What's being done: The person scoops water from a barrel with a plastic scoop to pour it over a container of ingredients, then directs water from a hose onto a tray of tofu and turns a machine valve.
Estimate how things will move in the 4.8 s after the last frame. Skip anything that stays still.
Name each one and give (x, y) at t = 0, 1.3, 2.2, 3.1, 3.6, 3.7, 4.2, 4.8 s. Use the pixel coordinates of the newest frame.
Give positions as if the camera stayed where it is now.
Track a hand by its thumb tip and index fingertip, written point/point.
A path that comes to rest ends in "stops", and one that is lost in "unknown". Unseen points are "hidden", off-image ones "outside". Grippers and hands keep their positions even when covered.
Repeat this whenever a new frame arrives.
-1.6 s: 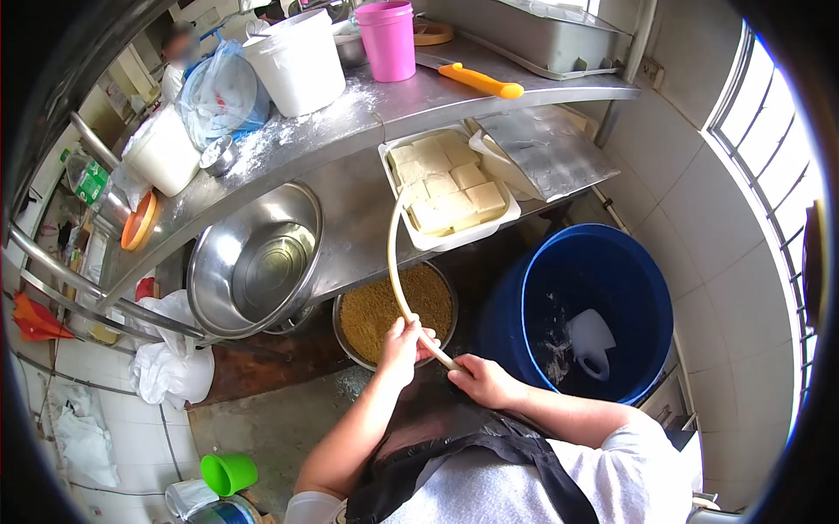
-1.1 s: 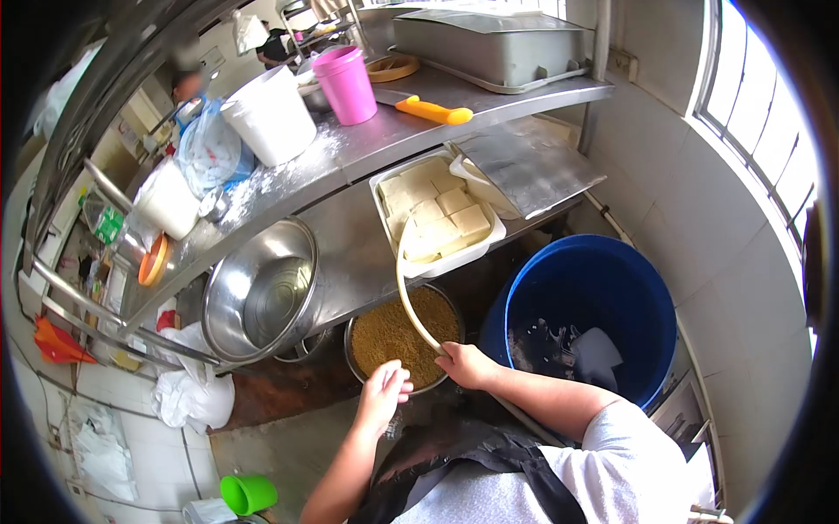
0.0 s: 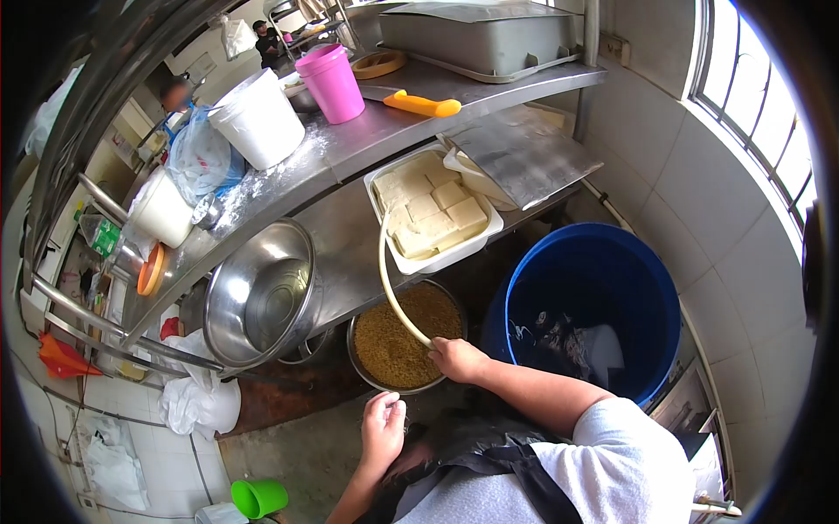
left hand: (399, 404)/(396, 396) (405, 406)/(401, 399) (404, 405)/(395, 397) (403, 408)/(391, 398) (395, 405)/(365, 390) (409, 408)/(392, 390) (406, 410)/(391, 397) (397, 408)/(377, 392)
right hand: (433, 355)/(436, 349) (430, 350)/(436, 348) (416, 345)/(420, 339) (415, 347)/(419, 339) (416, 344)/(419, 336) (414, 347)/(418, 340) (412, 347)/(417, 341) (415, 342)/(419, 333)

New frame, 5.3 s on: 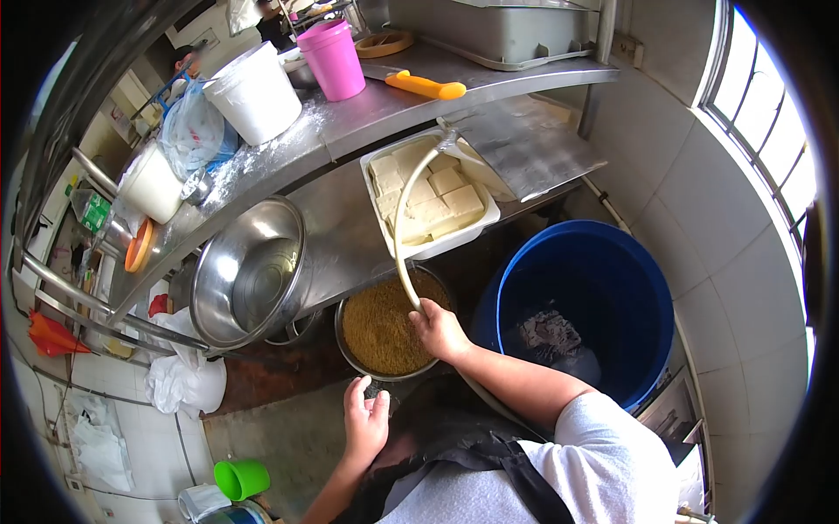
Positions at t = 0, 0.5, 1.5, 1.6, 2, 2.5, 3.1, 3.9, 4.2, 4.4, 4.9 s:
cream rubber water hose: (418, 307) (430, 292) (428, 290) (425, 289) (429, 289) (433, 286) (425, 292) (397, 325) (406, 311) stops
left hand: (383, 395)/(366, 377) (387, 397)/(372, 382) (393, 400)/(392, 395) stops
right hand: (413, 314)/(417, 308) (424, 298)/(428, 292) (421, 298)/(424, 286) (421, 299)/(424, 287) (423, 296)/(425, 285) (428, 291)/(430, 283) (421, 297)/(423, 287) (394, 332)/(397, 328) (402, 318)/(404, 312) stops

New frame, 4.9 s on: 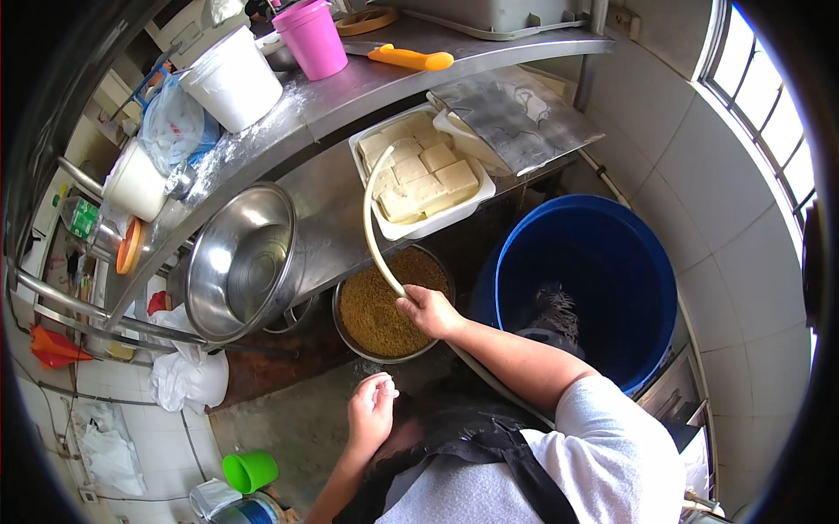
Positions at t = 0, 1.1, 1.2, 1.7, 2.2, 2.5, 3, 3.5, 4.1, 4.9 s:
cream rubber water hose: (401, 293) (393, 308) (392, 310) (399, 299) (373, 332) (370, 343) (373, 361) (367, 384) (376, 372) (381, 358)

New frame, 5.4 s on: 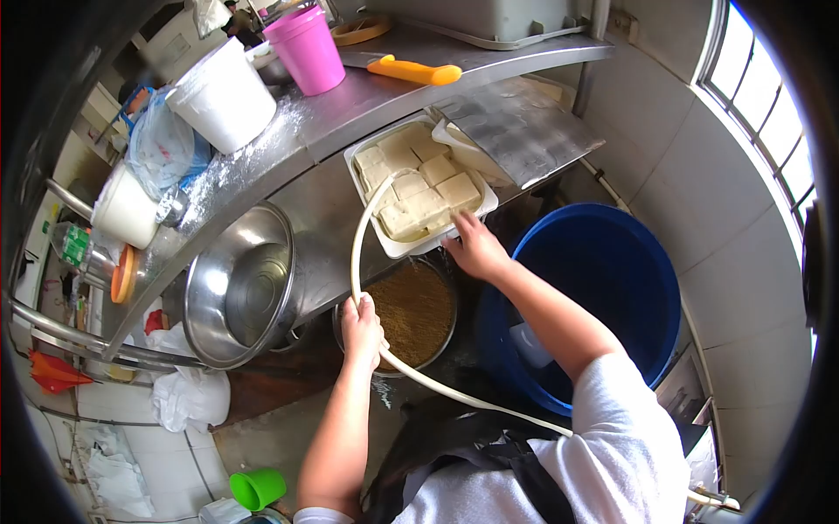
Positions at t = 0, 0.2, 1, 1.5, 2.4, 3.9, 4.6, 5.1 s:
left hand: (368, 294)/(370, 302) (366, 283)/(369, 293) (327, 384)/(338, 376) (306, 442)/(313, 436) (301, 464)/(307, 458) (310, 475)/(309, 474) (323, 474)/(321, 459) (324, 473)/(324, 459)
right hand: (445, 240)/(454, 214) (447, 351)/(451, 329) (398, 378)/(406, 371) (402, 371)/(412, 362) (400, 378)/(413, 368) (399, 374)/(412, 364) (403, 381)/(415, 371) (397, 373)/(408, 363)

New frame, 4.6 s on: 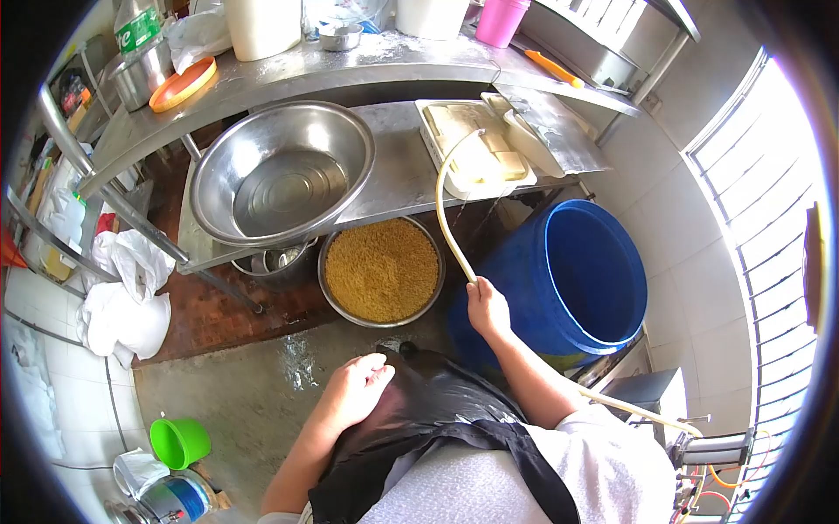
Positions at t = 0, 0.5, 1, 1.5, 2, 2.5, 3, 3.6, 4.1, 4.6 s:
cream rubber water hose: (472, 278) (473, 265) (471, 249) (475, 248) (473, 248) (467, 254) (467, 257) (476, 250) (479, 249) (497, 237)
left hand: (390, 373)/(383, 358) (394, 371)/(386, 357) (389, 356)/(381, 345) (384, 356)/(378, 346) (381, 358)/(376, 348) (383, 360)/(377, 350) (383, 363)/(377, 352) (382, 362)/(376, 351) (381, 362)/(374, 351) (366, 348)/(361, 340)
right hand: (471, 283)/(477, 280) (472, 272)/(477, 269) (471, 255)/(475, 252) (473, 253)/(476, 249) (472, 254)/(474, 250) (464, 261)/(467, 256) (466, 262)/(470, 259) (474, 254)/(479, 250) (478, 255)/(482, 252) (493, 242)/(497, 240)

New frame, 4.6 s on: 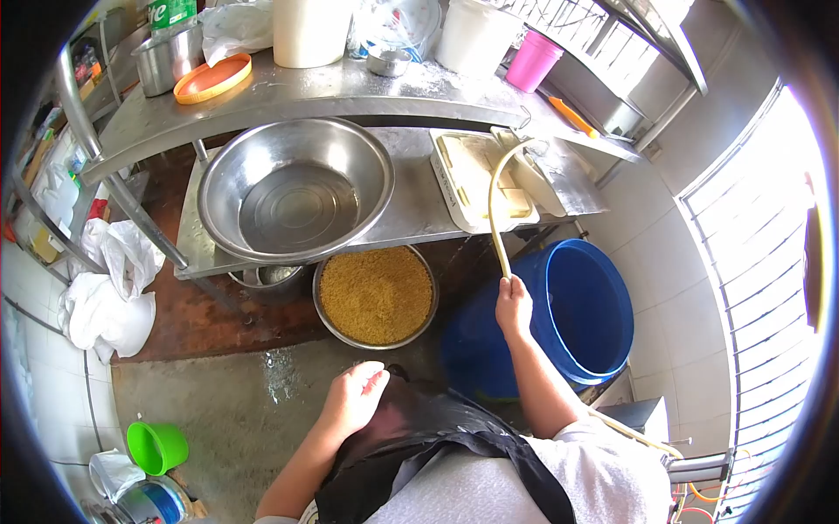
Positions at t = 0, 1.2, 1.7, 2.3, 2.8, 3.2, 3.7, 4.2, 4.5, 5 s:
cream rubber water hose: (507, 274) (515, 274) (516, 271) stops
left hand: (386, 376)/(379, 367) (445, 336)/(437, 331) (419, 315)/(413, 310) (409, 316)/(405, 311) (411, 329)/(407, 324) (411, 335)/(406, 328) (411, 332)/(406, 327) stops
right hand: (504, 279)/(506, 277) (514, 275)/(510, 280) (515, 272)/(511, 277) stops

